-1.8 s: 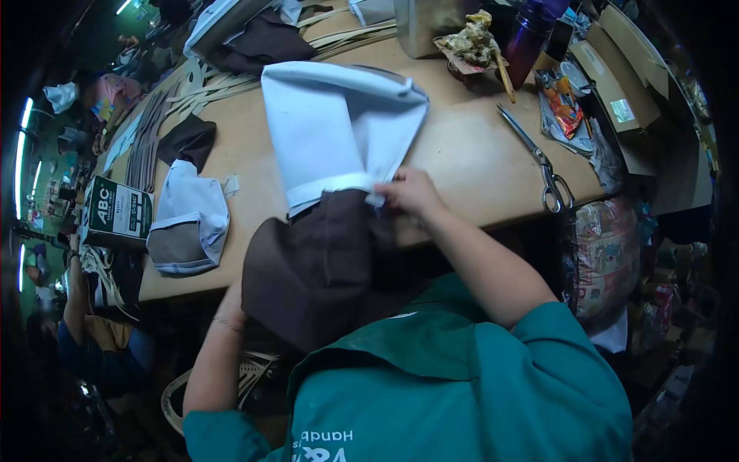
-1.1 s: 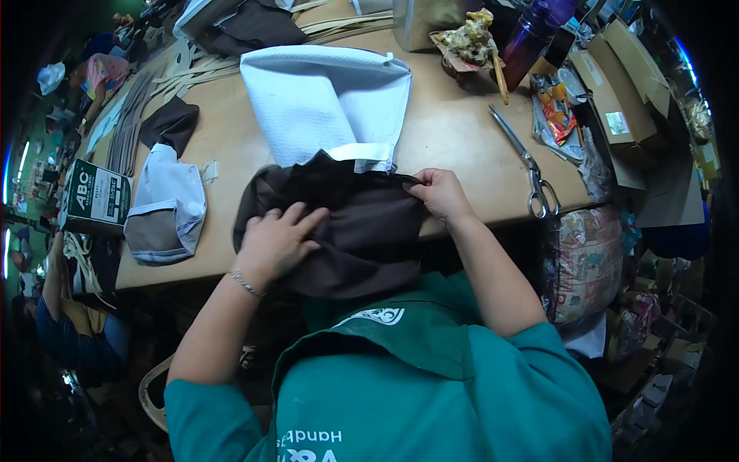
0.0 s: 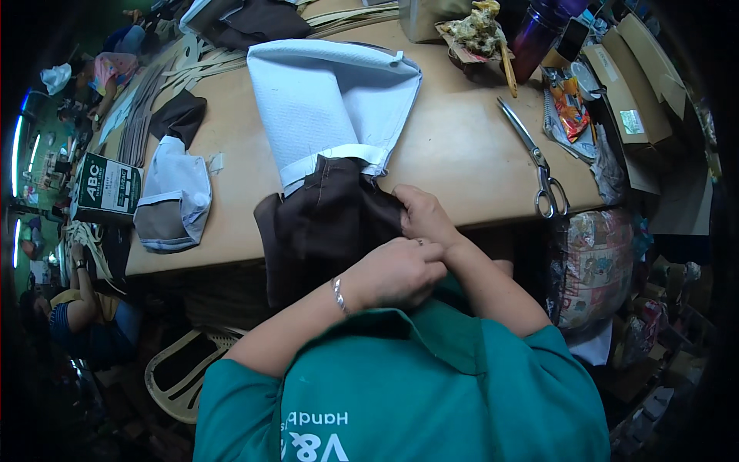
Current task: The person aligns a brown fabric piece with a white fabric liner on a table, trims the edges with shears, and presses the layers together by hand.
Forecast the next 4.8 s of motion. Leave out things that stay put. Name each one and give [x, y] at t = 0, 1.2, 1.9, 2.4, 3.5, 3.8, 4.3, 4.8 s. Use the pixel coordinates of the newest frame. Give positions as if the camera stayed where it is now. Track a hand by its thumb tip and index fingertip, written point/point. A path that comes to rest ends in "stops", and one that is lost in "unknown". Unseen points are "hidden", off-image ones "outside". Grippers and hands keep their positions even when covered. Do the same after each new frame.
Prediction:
white fabric bag with attached brown lining: [333, 152] [311, 141] [326, 153] [315, 153] [343, 159] [343, 157] [344, 164] [346, 168]
left hand: [429, 282]/[429, 280] [347, 211]/[336, 215] [353, 197]/[360, 191] [277, 205]/[305, 193] [315, 201]/[352, 189] [327, 203]/[360, 199] [336, 191]/[356, 189] [339, 195]/[363, 193]
right hand: [403, 206]/[397, 200] [350, 237]/[361, 233] [346, 300]/[348, 281] [481, 73]/[476, 66] [352, 178]/[356, 168] [349, 162]/[361, 158] [397, 207]/[394, 202] [399, 216]/[391, 212]

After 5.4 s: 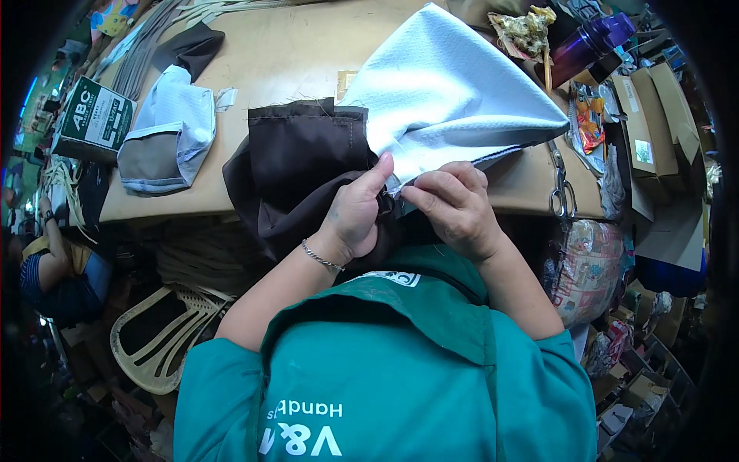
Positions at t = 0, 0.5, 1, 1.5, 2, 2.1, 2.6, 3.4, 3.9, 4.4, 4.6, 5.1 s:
white fabric bag with attached brown lining: [396, 125] [399, 129] [408, 123] [393, 108] [397, 95] [406, 95] [388, 65] [388, 49] [366, 77] [342, 102] [352, 122] [350, 134]
large metal shears: [558, 164] [558, 164] [558, 164] [557, 160] [557, 161] [553, 160] [533, 219] [480, 202] [559, 204] [564, 137] [567, 143] [567, 143]
left hand: [381, 153]/[412, 156] [380, 155]/[418, 157] [395, 139]/[427, 145] [370, 110]/[405, 113] [363, 103]/[397, 100] [359, 104]/[389, 99] [338, 99]/[377, 75] [366, 78]/[417, 55] [302, 121]/[340, 97] [358, 150]/[373, 143] [352, 184]/[365, 179] [331, 184]/[346, 182]
right hand: [424, 206]/[409, 193] [422, 210]/[402, 203] [427, 224]/[417, 211] [559, 181]/[567, 178] [556, 198]/[561, 194] [555, 200]/[561, 199] [511, 254]/[512, 263] [506, 275]/[451, 272] [509, 246]/[509, 247] [536, 171]/[545, 157] [472, 149]/[473, 131] [449, 97]/[455, 90]

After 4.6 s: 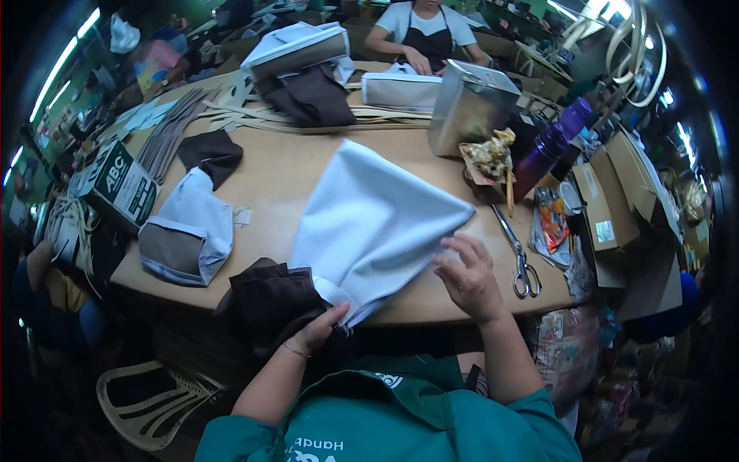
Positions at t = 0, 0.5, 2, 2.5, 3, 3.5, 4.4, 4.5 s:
white fabric bag with attached brown lining: [344, 252] [343, 262] [370, 250] [371, 257] stops
left hand: [344, 305]/[355, 299] [326, 303]/[339, 301] [352, 275]/[368, 277] [349, 269]/[366, 270] [345, 265]/[366, 262] [347, 270]/[371, 268] [346, 283]/[352, 273] [343, 281]/[351, 272]
right hand: [439, 275]/[439, 261] [424, 229]/[429, 220] [393, 255]/[402, 253] [385, 300]/[377, 290] [386, 309]/[368, 294] [384, 295]/[389, 287] [374, 299]/[388, 291] [374, 299]/[388, 292]

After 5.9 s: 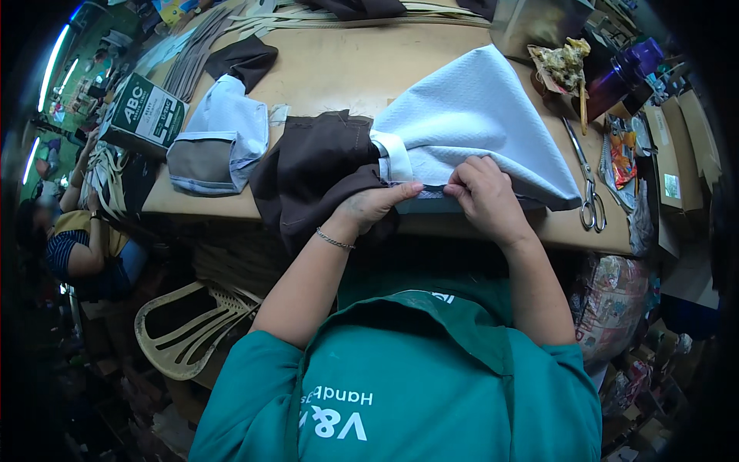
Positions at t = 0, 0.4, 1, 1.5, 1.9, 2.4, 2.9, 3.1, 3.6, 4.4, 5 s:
white fabric bag with attached brown lining: [416, 150] [413, 150] [409, 147] [425, 144] [459, 90] [410, 150] [414, 144] [416, 144] [416, 145] [413, 153] [413, 147]
left hand: [419, 185]/[420, 179] [422, 181]/[410, 185] [393, 185]/[393, 180] [410, 170]/[406, 151] [393, 84]/[384, 51] [396, 205]/[381, 196] [456, 199]/[450, 176] [447, 166]/[435, 157] [449, 168]/[433, 162] [437, 219]/[434, 167] [435, 210]/[431, 159]
right hand: [448, 189]/[456, 186] [439, 189]/[444, 182] [429, 206]/[416, 187] [500, 203]/[512, 184] [603, 124]/[617, 124] [526, 129]/[534, 132] [524, 132]/[534, 136] [524, 126]/[539, 120] [447, 234]/[442, 217] [461, 241]/[451, 225] [452, 198]/[458, 189]

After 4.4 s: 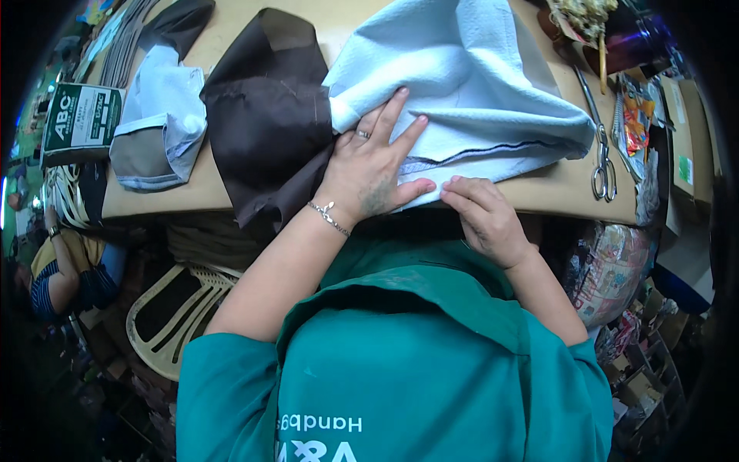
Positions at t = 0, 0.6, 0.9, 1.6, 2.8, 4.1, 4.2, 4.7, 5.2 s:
white fabric bag with attached brown lining: [393, 104] [391, 96] [393, 94] [392, 96] [388, 43] [396, 43] [393, 42] [380, 68] [402, 98]
large metal shears: [600, 135] [600, 135] [600, 135] [600, 135] [469, 198] [500, 157] [538, 160] [594, 163] [604, 142]
left hand: [427, 184]/[421, 121] [423, 173]/[417, 110] [409, 170]/[417, 111] [423, 167]/[417, 109] [459, 102]/[421, 53] [460, 103]/[426, 53] [457, 106]/[424, 54] [418, 151]/[402, 89] [417, 179]/[416, 115]
right hand: [457, 211]/[445, 193] [445, 159]/[453, 149] [419, 183]/[417, 158] [411, 187]/[435, 151] [493, 254]/[454, 258] [480, 204]/[467, 207] [511, 206]/[503, 205] [608, 214]/[610, 198] [617, 186]/[625, 177]

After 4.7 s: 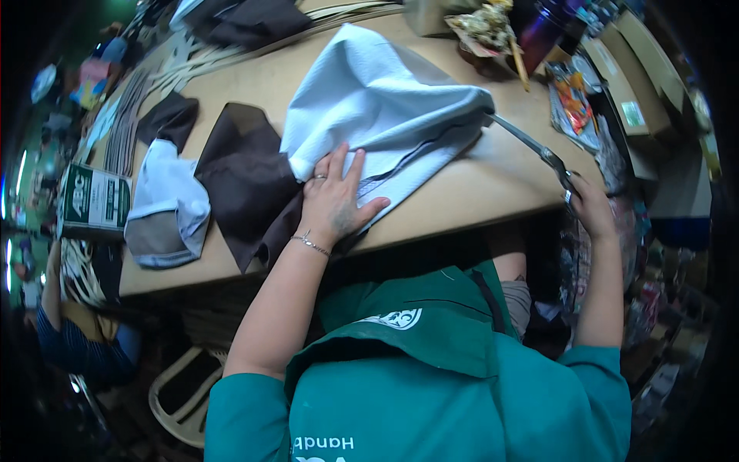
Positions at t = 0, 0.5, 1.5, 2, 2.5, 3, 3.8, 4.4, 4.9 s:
white fabric bag with attached brown lining: [335, 141] [357, 161] [349, 164] [349, 165] [351, 165] [348, 156] [346, 157] [360, 153] [350, 167]
large metal shears: [547, 156] [550, 133] stops
left hand: [382, 201]/[357, 153] [386, 226]/[372, 172] [385, 212]/[385, 167] [383, 211]/[387, 168] [398, 221]/[386, 169] [379, 222]/[372, 183] [368, 223]/[365, 172] [372, 233]/[356, 172] [384, 252]/[372, 208]
right hand: [574, 194]/[571, 179] [573, 166]/[578, 153] [404, 238]/[389, 217] [396, 226]/[390, 203] [447, 196]/[444, 178] [410, 220]/[396, 202] [383, 238]/[367, 217] [437, 201]/[428, 182] [462, 199]/[444, 180]

